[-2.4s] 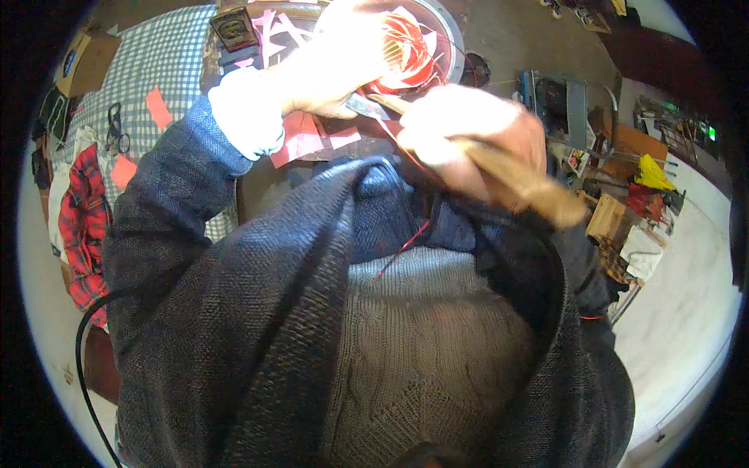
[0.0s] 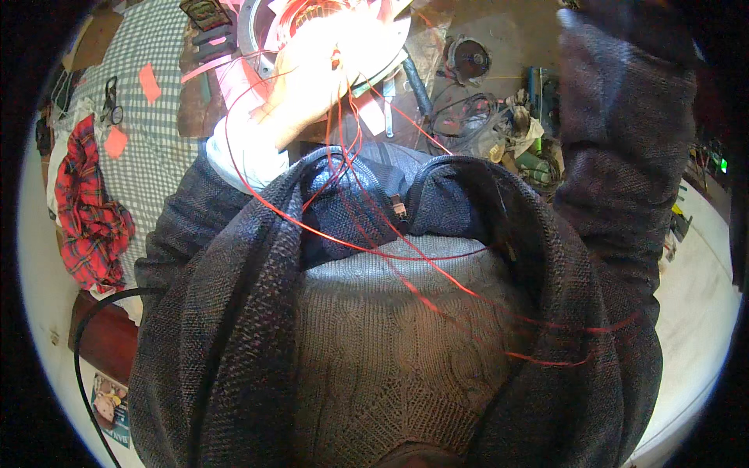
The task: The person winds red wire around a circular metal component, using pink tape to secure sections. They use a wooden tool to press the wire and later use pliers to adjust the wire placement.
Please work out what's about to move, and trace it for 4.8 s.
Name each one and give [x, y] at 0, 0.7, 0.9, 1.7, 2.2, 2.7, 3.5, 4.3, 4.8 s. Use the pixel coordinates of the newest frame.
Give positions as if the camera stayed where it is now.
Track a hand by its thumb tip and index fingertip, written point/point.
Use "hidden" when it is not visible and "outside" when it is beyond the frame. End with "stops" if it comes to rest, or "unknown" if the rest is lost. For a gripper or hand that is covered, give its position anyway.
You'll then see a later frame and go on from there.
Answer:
round metal motor stator with red wire coils: [322, 29] [315, 26] [303, 21] [278, 15] [286, 12] [304, 15] [309, 6] [305, 22] [315, 15]
flat wooden stick tool: hidden [478, 33] [449, 26] outside outside [631, 9] [447, 17] [433, 25] [433, 25]
left hand: [353, 49]/[359, 26] [363, 24]/[378, 28] [318, 34]/[336, 39] [299, 32]/[319, 43] [303, 21]/[323, 38] outside outside [294, 48]/[306, 30] [302, 28]/[322, 13]

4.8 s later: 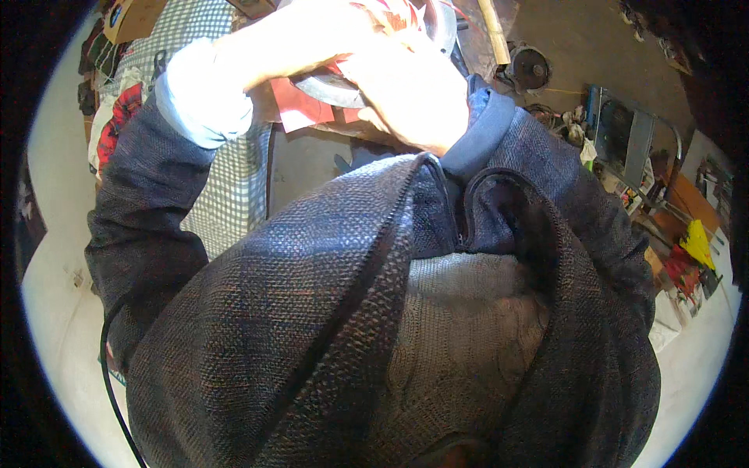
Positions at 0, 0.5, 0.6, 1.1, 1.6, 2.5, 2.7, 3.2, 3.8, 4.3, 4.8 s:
round metal motor stator with red wire coils: [374, 35] [365, 29] [366, 33] [365, 32] [361, 44] [378, 61] [377, 58] [372, 52] [365, 49] [362, 37] [370, 40]
long steel scissor-style pliers: hidden hidden hidden hidden [476, 73] [476, 73] [476, 73] [476, 73] [476, 81] [503, 75] [470, 68]
small hammer with dark handle: hidden hidden hidden [485, 113] [471, 65] [485, 63] stops
left hand: [360, 48]/[382, 32] [368, 58]/[376, 47] [366, 64]/[371, 52] [346, 67]/[360, 55] [343, 70]/[355, 52] [398, 67]/[412, 46] [406, 67]/[407, 60] [373, 69]/[374, 51] [358, 111]/[366, 93] [338, 81]/[364, 58] [376, 40]/[388, 47]
right hand: [360, 102]/[342, 65] [383, 96]/[363, 72] [441, 93]/[422, 68] [490, 137]/[490, 128] [481, 111]/[494, 96] [451, 97]/[459, 80] [453, 102]/[462, 85] [476, 90]/[486, 75] [482, 106]/[481, 93] [524, 130]/[530, 122] [585, 105]/[549, 60]

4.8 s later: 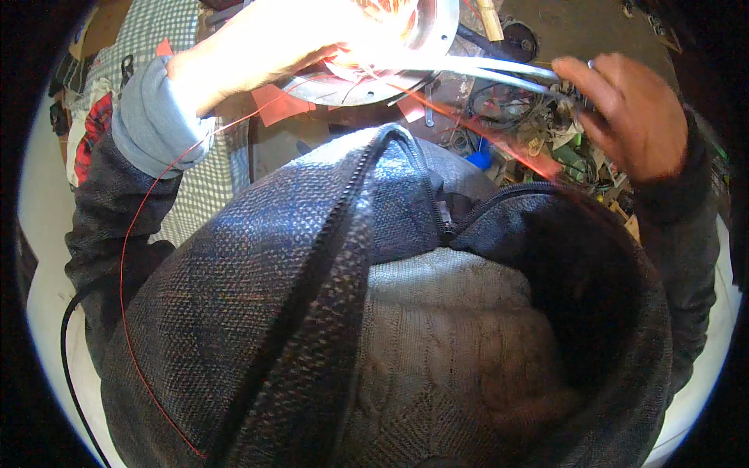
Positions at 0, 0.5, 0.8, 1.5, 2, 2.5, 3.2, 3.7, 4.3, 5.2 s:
round metal motor stator with red wire coils: [365, 33] [352, 50] hidden hidden hidden hidden hidden hidden [363, 40] [357, 37]
long steel scissor-style pliers: [486, 70] [457, 49] [464, 48] [438, 92] [427, 108] [414, 133] [392, 122] [402, 112] [442, 123] [417, 107]
left hand: [374, 34]/[385, 39] [346, 54]/[354, 51] unknown
right hand: [596, 107]/[565, 59] [562, 73]/[535, 29] [564, 74]/[535, 25] [537, 99]/[506, 56] [523, 112]/[461, 68] [485, 151]/[438, 98] [444, 156]/[421, 96] [449, 162]/[425, 92] [493, 192]/[481, 129] [458, 152]/[439, 99]

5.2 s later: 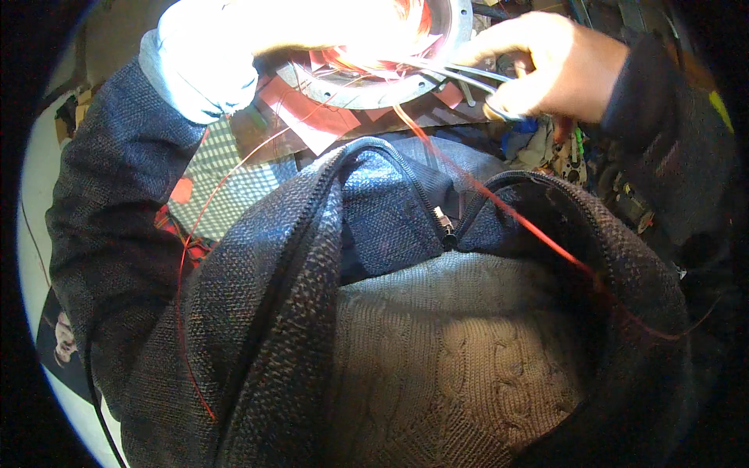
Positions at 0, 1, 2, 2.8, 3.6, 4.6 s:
round metal motor stator with red wire coils: [372, 35] [368, 27] [367, 29] [365, 35] [359, 32] [351, 25]
long steel scissor-style pliers: [456, 73] [423, 72] [462, 70] [417, 58] [383, 66] outside
left hand: [351, 29]/[389, 23] [372, 8]/[406, 9] outside outside outside [382, 23]/outside
right hand: [506, 109]/[469, 68] [448, 82]/[428, 70] [506, 118]/[457, 81] [436, 71]/[444, 83] [391, 91]/[394, 78] [637, 22]/outside

